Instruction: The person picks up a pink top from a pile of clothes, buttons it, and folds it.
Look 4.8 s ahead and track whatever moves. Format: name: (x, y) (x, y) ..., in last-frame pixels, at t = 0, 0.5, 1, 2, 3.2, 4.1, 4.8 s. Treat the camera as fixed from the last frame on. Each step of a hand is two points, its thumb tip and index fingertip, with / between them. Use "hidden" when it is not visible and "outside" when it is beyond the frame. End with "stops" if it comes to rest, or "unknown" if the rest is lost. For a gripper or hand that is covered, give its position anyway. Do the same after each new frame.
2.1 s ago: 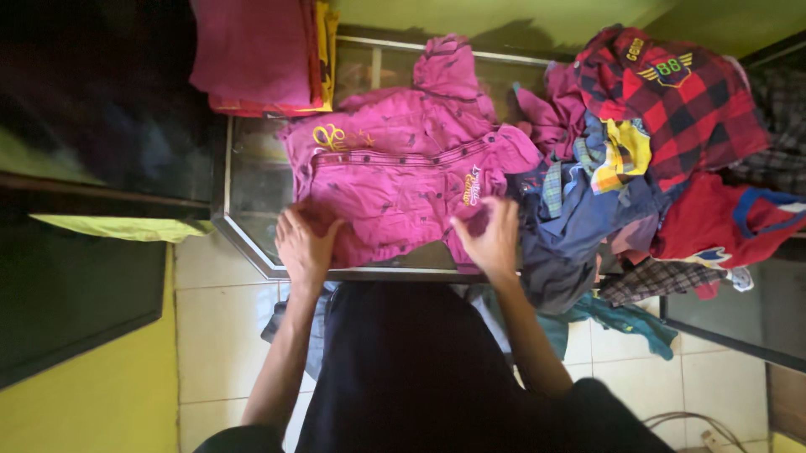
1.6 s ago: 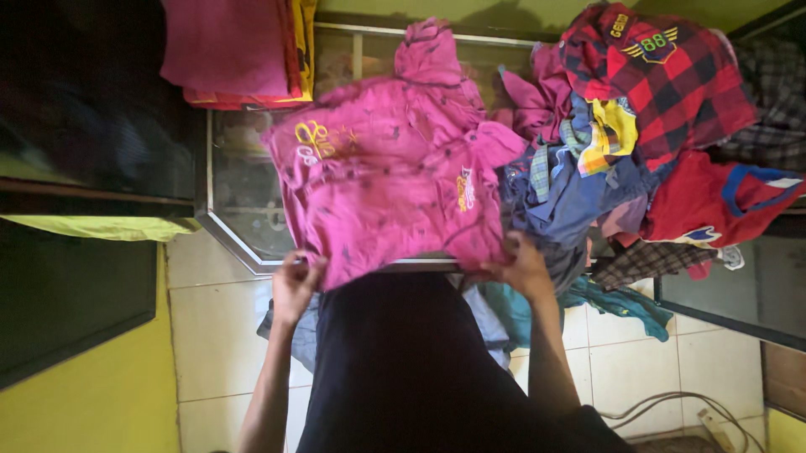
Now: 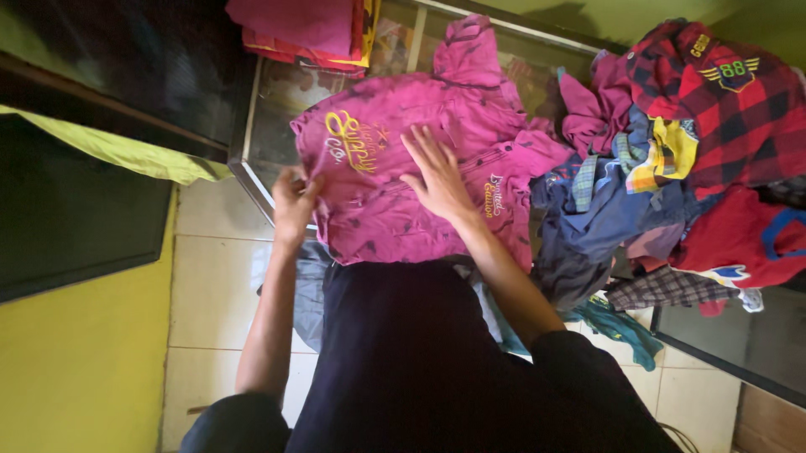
pink button-up top: (413, 166) (429, 173) (427, 173) (422, 136) (424, 179) stops
left hand: (323, 178)/(314, 176) (372, 171)/(365, 145) (381, 181)/(370, 131) (371, 130)/(367, 79) (333, 270)/(350, 260) (509, 209)/(510, 162) (479, 201)/(489, 183)
right hand: (402, 176)/(405, 138) (495, 145)/(513, 110) (497, 97)/(494, 79) (500, 19)/(503, 13) (525, 290)/(528, 270) (530, 175)/(543, 159) (490, 200)/(508, 169)

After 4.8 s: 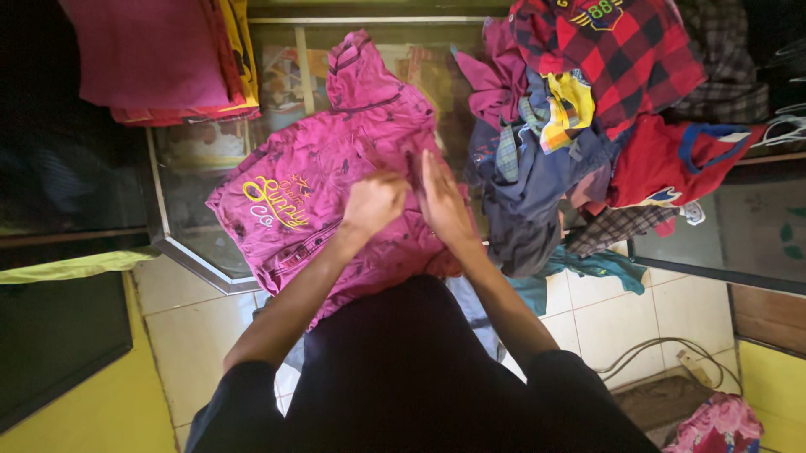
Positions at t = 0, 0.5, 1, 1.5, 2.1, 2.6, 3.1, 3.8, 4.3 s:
pink button-up top: (343, 195) (349, 195) (341, 184) (334, 193) (335, 202) (305, 168) (303, 159) (314, 157) (297, 164)
left hand: (408, 195)/(412, 174) (428, 185)/(427, 139) (428, 168)/(421, 118) (348, 299)/(334, 281) (263, 297)/(262, 291) (186, 186)/(182, 183) (260, 175)/(247, 154) (318, 165)/(292, 130) (265, 184)/(237, 152)
right hand: (418, 191)/(423, 156) (433, 188)/(431, 157) (452, 185)/(457, 159) (458, 295)/(452, 267) (494, 197)/(487, 185) (358, 44)/(362, 36) (330, 33)/(331, 22) (338, 120)/(318, 89) (315, 98)/(296, 56)

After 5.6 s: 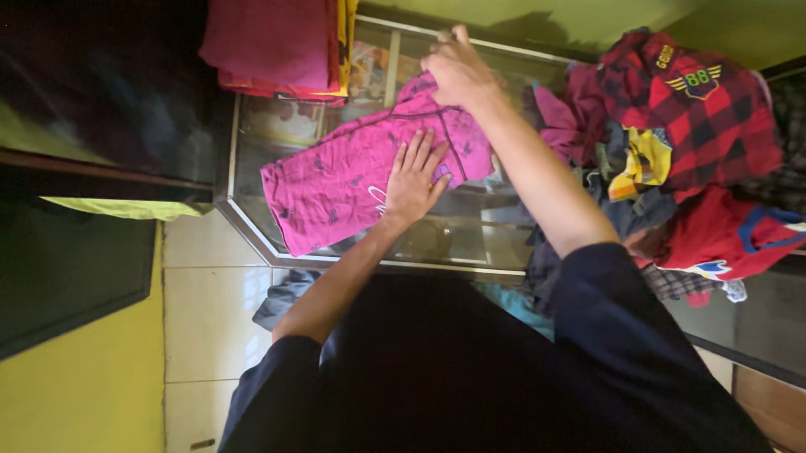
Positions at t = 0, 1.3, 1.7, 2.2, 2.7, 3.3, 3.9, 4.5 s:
pink button-up top: (371, 164) (389, 172) (430, 148) (371, 170) (355, 168) (368, 184) (369, 201) (343, 128)
left hand: (450, 176)/(444, 142) (359, 188)/(339, 153) (414, 184)/(412, 159) (324, 176)/(332, 153) (341, 184)/(310, 174) (339, 185)/(291, 154) (349, 203)/(306, 205) (319, 176)/(275, 106)
right hand: (442, 97)/(429, 73) (460, 169)/(486, 157) (496, 150)/(531, 143) (401, 166)/(413, 148) (370, 218)/(348, 190) (363, 174)/(375, 141) (386, 207)/(388, 192) (371, 142)/(377, 97)

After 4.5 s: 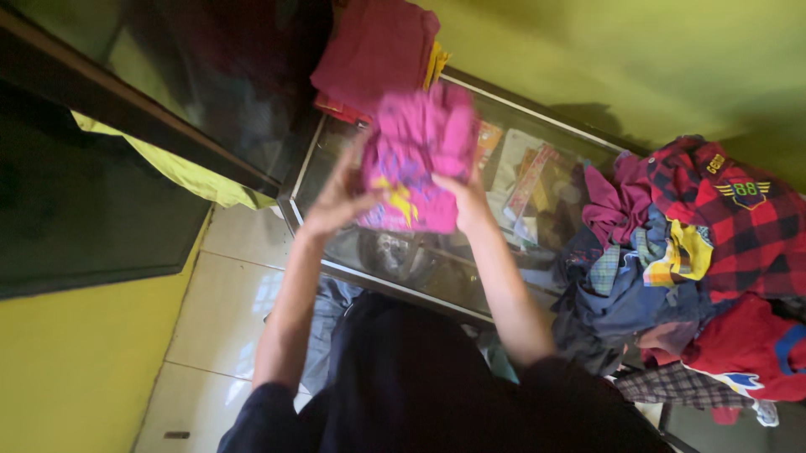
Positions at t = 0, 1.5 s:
pink button-up top: (416, 161) (390, 58)
left hand: (387, 194)/(369, 129) (382, 62)/(383, 30)
right hand: (435, 179)/(449, 143) (388, 58)/(397, 24)

